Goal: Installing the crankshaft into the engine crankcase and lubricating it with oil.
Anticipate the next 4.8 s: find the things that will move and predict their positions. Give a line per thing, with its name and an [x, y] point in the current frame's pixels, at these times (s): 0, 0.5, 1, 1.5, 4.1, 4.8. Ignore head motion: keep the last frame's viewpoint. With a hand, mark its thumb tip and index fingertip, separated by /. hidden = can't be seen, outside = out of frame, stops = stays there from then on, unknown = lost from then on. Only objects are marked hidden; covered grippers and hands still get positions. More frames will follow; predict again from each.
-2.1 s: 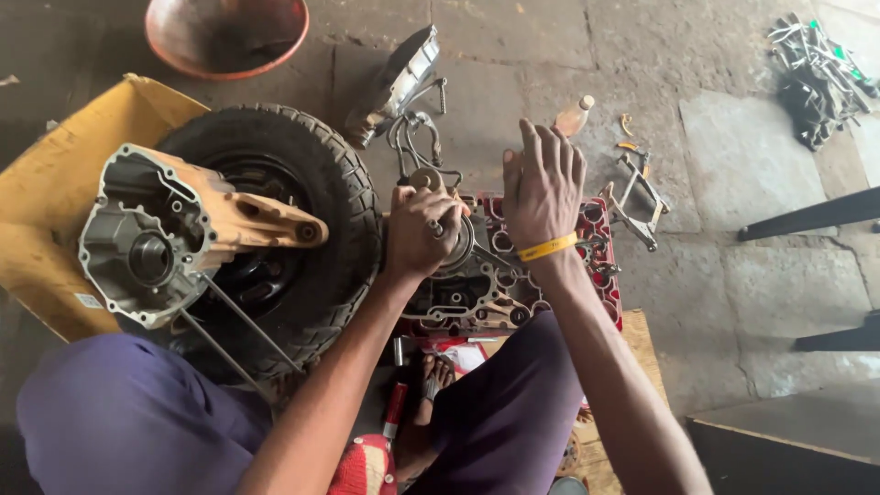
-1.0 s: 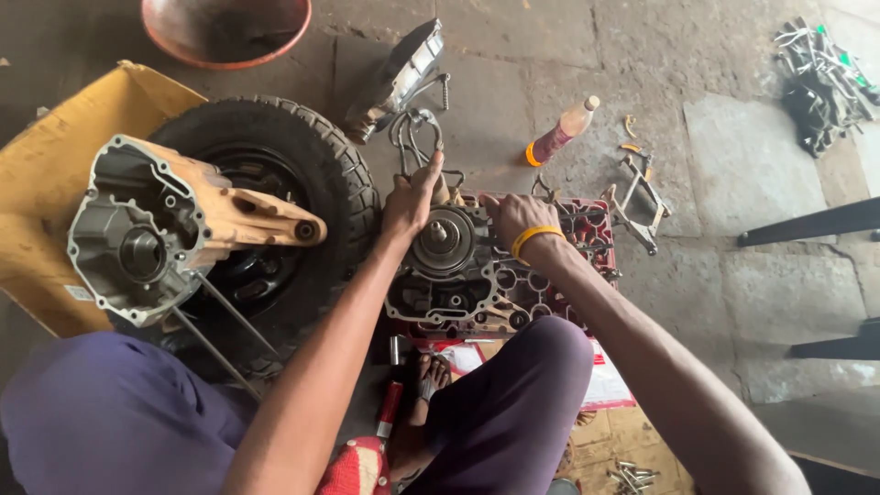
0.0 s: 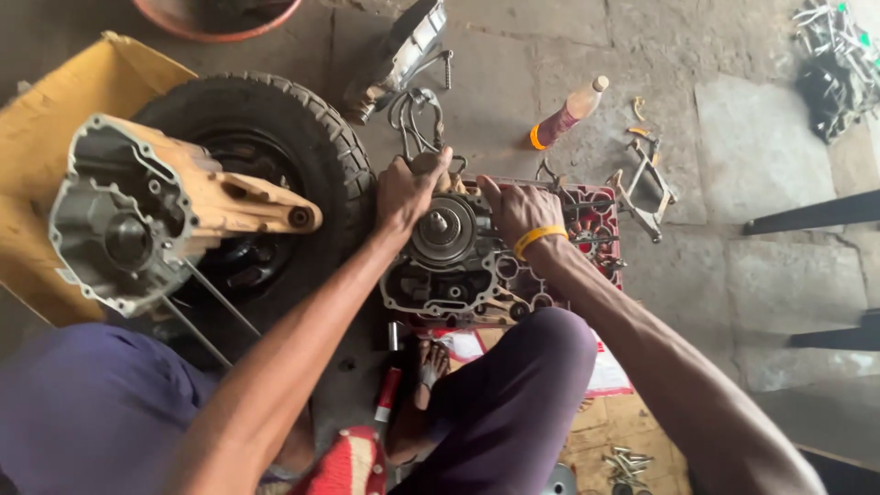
red knitted cloth: [349, 465] [349, 465] [349, 465] [349, 465] outside outside
left hand: [451, 153]/[430, 181] [457, 146]/[432, 176] [458, 153]/[436, 182] [457, 153]/[426, 178] [302, 465]/[306, 465] [375, 483]/[367, 449]

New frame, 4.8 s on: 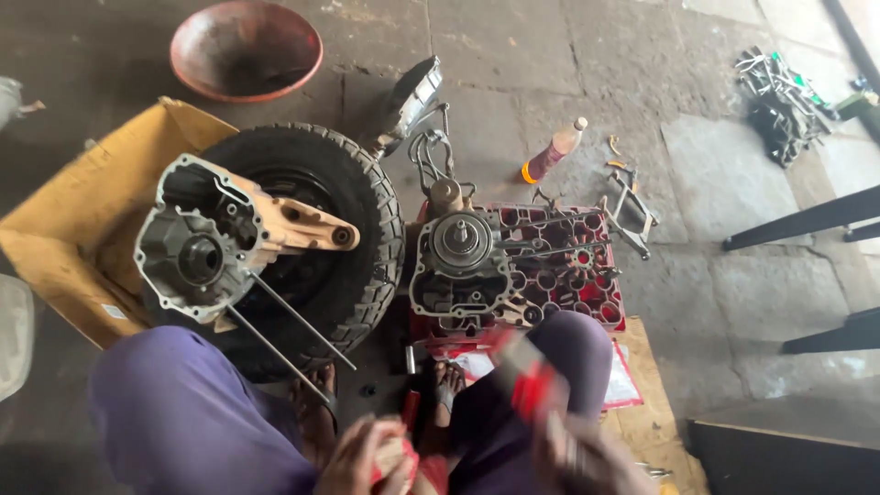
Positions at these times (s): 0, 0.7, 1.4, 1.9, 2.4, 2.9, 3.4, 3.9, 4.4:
red-headed mallet: [533, 388] [493, 217] [479, 220] [478, 211] [477, 215] [524, 206] [520, 274] [517, 280] [501, 292]
crankcase half with crankshaft: [461, 264] [476, 267] [478, 275] [475, 273] [480, 271] [470, 266] stops
left hand: [413, 443]/[404, 411] [471, 231]/[468, 223] [468, 232]/[465, 226] [468, 229]/[465, 226] [468, 229]/[462, 226] [468, 229]/[458, 223] [465, 278]/[443, 207] [463, 275]/[440, 208] [438, 272]/[443, 214]
right hand: [580, 410]/[575, 436] [512, 255]/[525, 276] [505, 256]/[520, 267] [505, 248]/[513, 250] [505, 252]/[518, 256] [540, 240]/[550, 259] [529, 304]/[536, 311] [522, 310]/[527, 313] [508, 320]/[515, 310]

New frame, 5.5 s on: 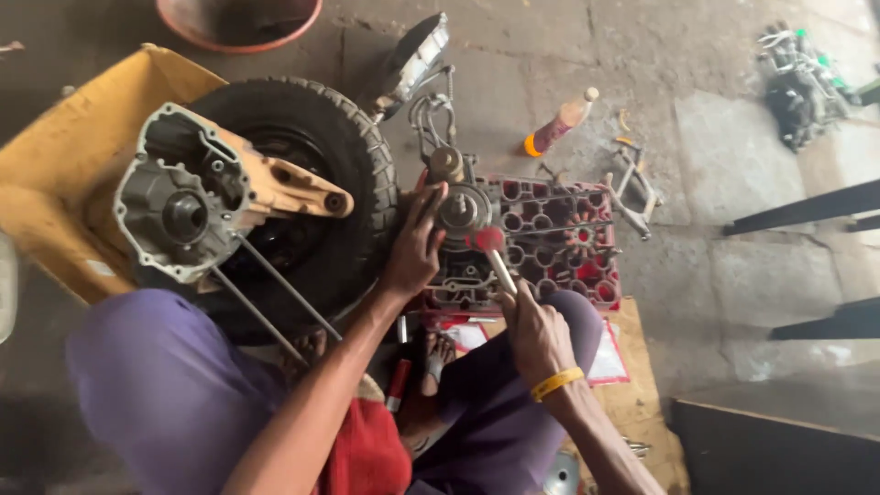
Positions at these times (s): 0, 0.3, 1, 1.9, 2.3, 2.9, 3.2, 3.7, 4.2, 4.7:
red-headed mallet: [496, 261] [544, 274] [538, 307] [537, 304] [540, 304] [548, 266] [523, 217] [483, 203] stops
crankcase half with crankshaft: [465, 237] [466, 242] [467, 244] [467, 244] [467, 244] [467, 244] [479, 250] [471, 252] stops
left hand: [442, 233]/[445, 186] [449, 205]/[448, 165] [519, 187]/[536, 166] [512, 228]/[508, 211] [509, 232]/[507, 215] [507, 192]/[513, 187] [468, 212]/[472, 187] [464, 212]/[463, 191] stops
right hand: [510, 298]/[519, 294] [545, 309]/[544, 320] [547, 337]/[550, 353] [546, 332]/[548, 355] [547, 330]/[548, 355] [558, 300]/[557, 335] [546, 261]/[547, 293] [515, 236]/[529, 248] [506, 237]/[518, 234] [511, 238]/[525, 223]

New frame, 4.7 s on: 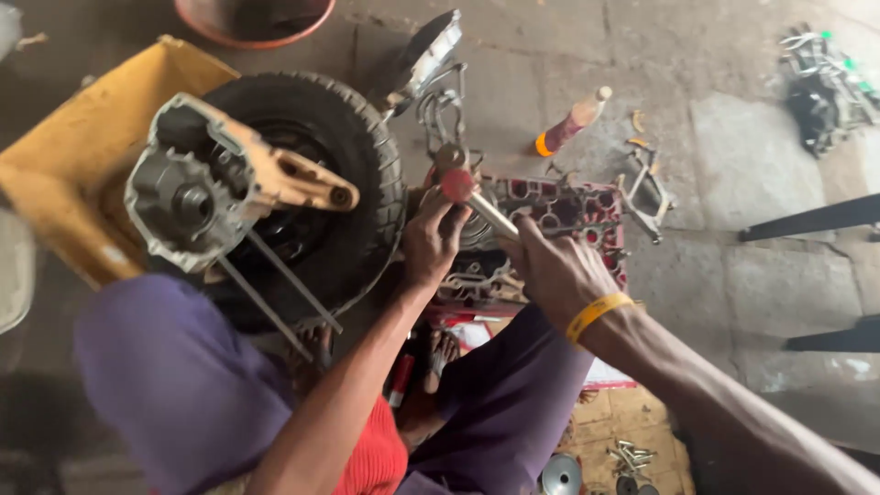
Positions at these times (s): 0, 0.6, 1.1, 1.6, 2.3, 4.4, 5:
red-headed mallet: [481, 206] [464, 204] [475, 206] [485, 186] [559, 312] hidden hidden
empty crankcase half with long studs: [209, 182] [209, 182] [209, 182] [209, 182] [209, 182] [209, 182] [230, 224]
left hand: [464, 208]/[466, 195] [463, 211]/[465, 193] [460, 213]/[460, 197] [464, 210]/[461, 193] [481, 220]/[481, 193] [66, 181]/[84, 198] [180, 221]/[126, 167]
right hand: [512, 238]/[526, 224] [502, 243]/[512, 242] [509, 234]/[519, 225] [510, 235]/[520, 218] [574, 347]/[576, 367] [631, 441]/[624, 435] [522, 337]/[504, 306]

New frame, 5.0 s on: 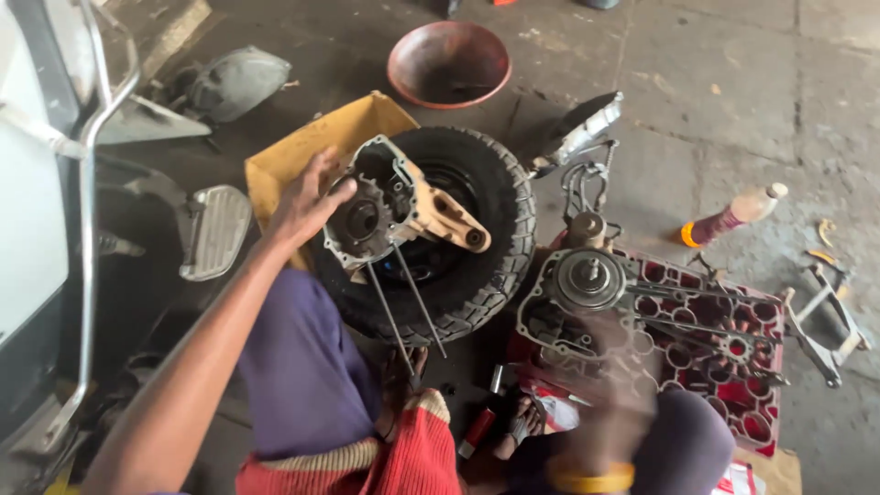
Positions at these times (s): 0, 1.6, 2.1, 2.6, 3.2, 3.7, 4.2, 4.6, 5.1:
crankcase half with crankshaft: [580, 300] [580, 300] [581, 274] [584, 271] [588, 263] [574, 273] stops
right hand: [609, 347]/[597, 317] [781, 316]/[751, 294] [758, 277]/[722, 249] [758, 265]/[733, 270] [763, 257]/[752, 254] [770, 279]/[764, 272] [778, 275]/[772, 266] [797, 271]/[779, 265] [818, 291]/[781, 266]

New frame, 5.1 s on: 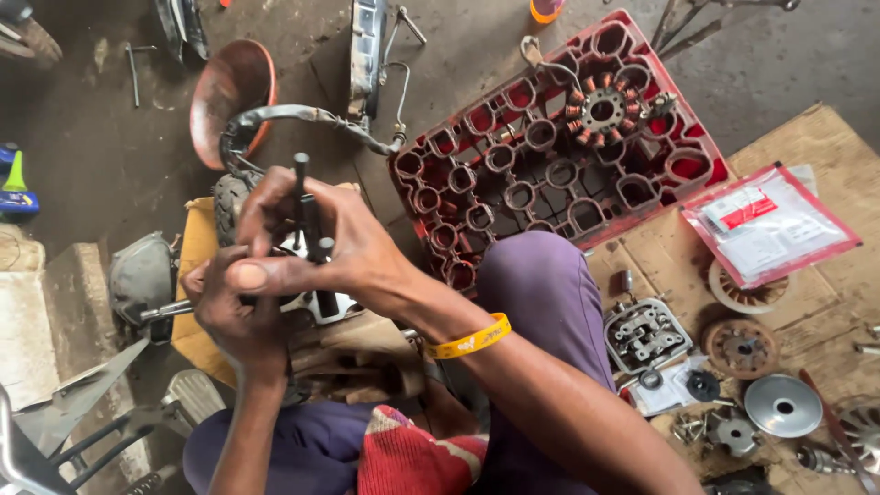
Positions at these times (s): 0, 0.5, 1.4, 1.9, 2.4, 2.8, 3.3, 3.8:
crankcase half with crankshaft: [319, 302] [316, 314] [325, 303] [326, 330] [337, 319] [340, 291] [368, 288] [314, 291]
left hand: [272, 260]/[255, 261] [262, 264]/[261, 265] [282, 268]/[272, 246] [240, 247]/[253, 235] [263, 270]/[272, 244] [301, 245]/[285, 233] [330, 236]/[311, 223] [277, 282]/[253, 241]
right hand: [248, 284]/[260, 247] [222, 302]/[246, 252] [257, 307]/[279, 247] [240, 329]/[272, 248] [258, 307]/[279, 251] [266, 232]/[292, 224] [365, 153]/[354, 190] [376, 149]/[357, 182]

